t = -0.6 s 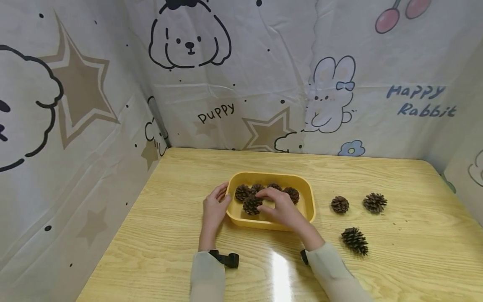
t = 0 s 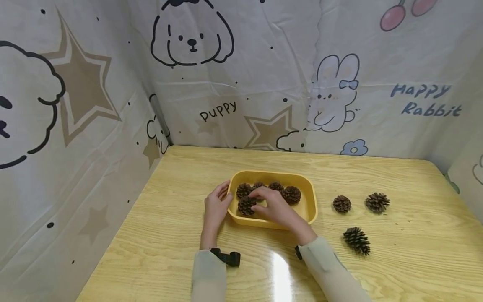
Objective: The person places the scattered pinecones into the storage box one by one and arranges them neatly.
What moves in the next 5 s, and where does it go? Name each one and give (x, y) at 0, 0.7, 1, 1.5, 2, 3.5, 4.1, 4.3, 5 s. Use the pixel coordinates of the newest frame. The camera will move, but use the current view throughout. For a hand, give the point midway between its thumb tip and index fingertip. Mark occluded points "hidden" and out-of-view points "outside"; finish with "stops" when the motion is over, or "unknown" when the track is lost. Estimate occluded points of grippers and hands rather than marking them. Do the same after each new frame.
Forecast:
right hand: (249, 201) (245, 203) (245, 203) (245, 201) (251, 197) (307, 193) (335, 191) (343, 191) (368, 189)

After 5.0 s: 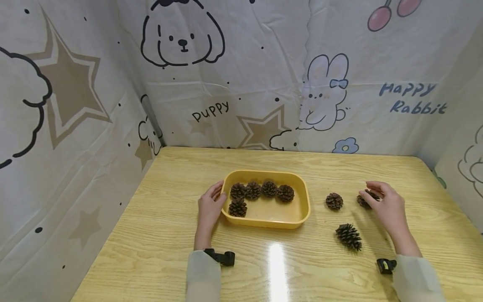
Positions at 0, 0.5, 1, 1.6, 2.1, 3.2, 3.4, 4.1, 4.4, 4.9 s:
spiky brown pinecone: (367, 199) (367, 199) (368, 199) (368, 198) (367, 195) (353, 193) (352, 193) (340, 195) (332, 196) (322, 197)
right hand: (359, 186) (369, 187) (367, 191) (367, 191) (369, 188) (356, 189) (354, 189) (341, 192) (335, 193) (326, 193)

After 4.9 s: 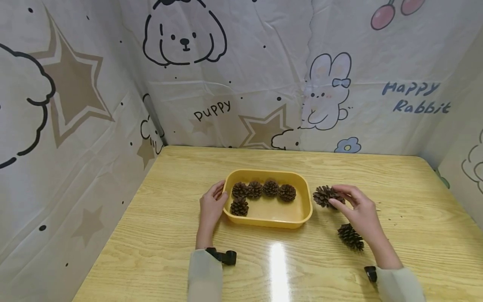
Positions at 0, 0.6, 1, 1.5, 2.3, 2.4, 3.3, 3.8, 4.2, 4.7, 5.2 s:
spiky brown pinecone: (325, 196) (308, 197) (297, 197) (280, 199) (264, 202) (263, 202) (256, 206) stops
right hand: (328, 193) (313, 193) (300, 194) (282, 196) (265, 198) (263, 198) (256, 201) (254, 203) (254, 203) (256, 198) (271, 191)

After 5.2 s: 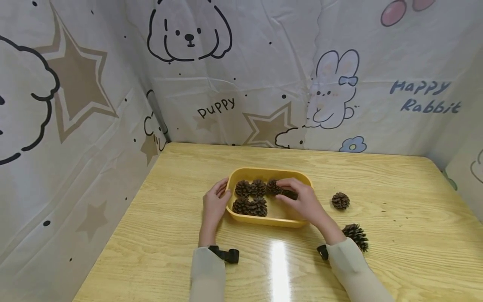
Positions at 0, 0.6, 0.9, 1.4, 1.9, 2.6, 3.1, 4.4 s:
small round pinecone: (340, 200) (340, 200) (340, 200) (340, 200) (340, 200) (341, 201) (339, 197) (330, 196)
right hand: (275, 190) (295, 186) (308, 187) (329, 189) (338, 193) (339, 197) (339, 194) (332, 194)

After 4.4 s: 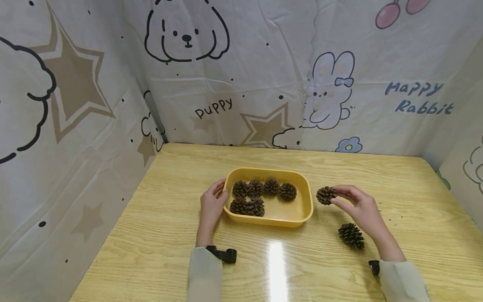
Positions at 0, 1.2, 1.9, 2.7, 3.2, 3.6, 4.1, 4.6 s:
small round pinecone: (326, 195) (301, 197) (283, 200) (275, 205) (272, 208) stops
right hand: (328, 193) (304, 194) (284, 197) (275, 202) (272, 205) stops

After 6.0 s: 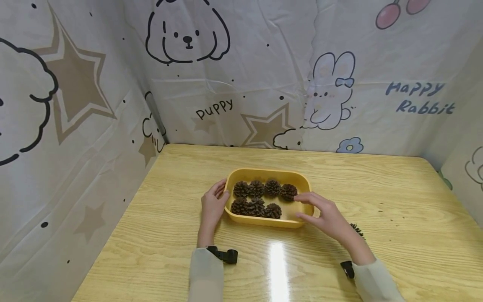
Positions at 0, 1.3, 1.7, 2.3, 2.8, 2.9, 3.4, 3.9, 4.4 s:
right hand: (293, 207) (346, 229) (346, 232) (344, 234) (345, 235) (344, 235) (345, 234) (346, 230) (348, 225)

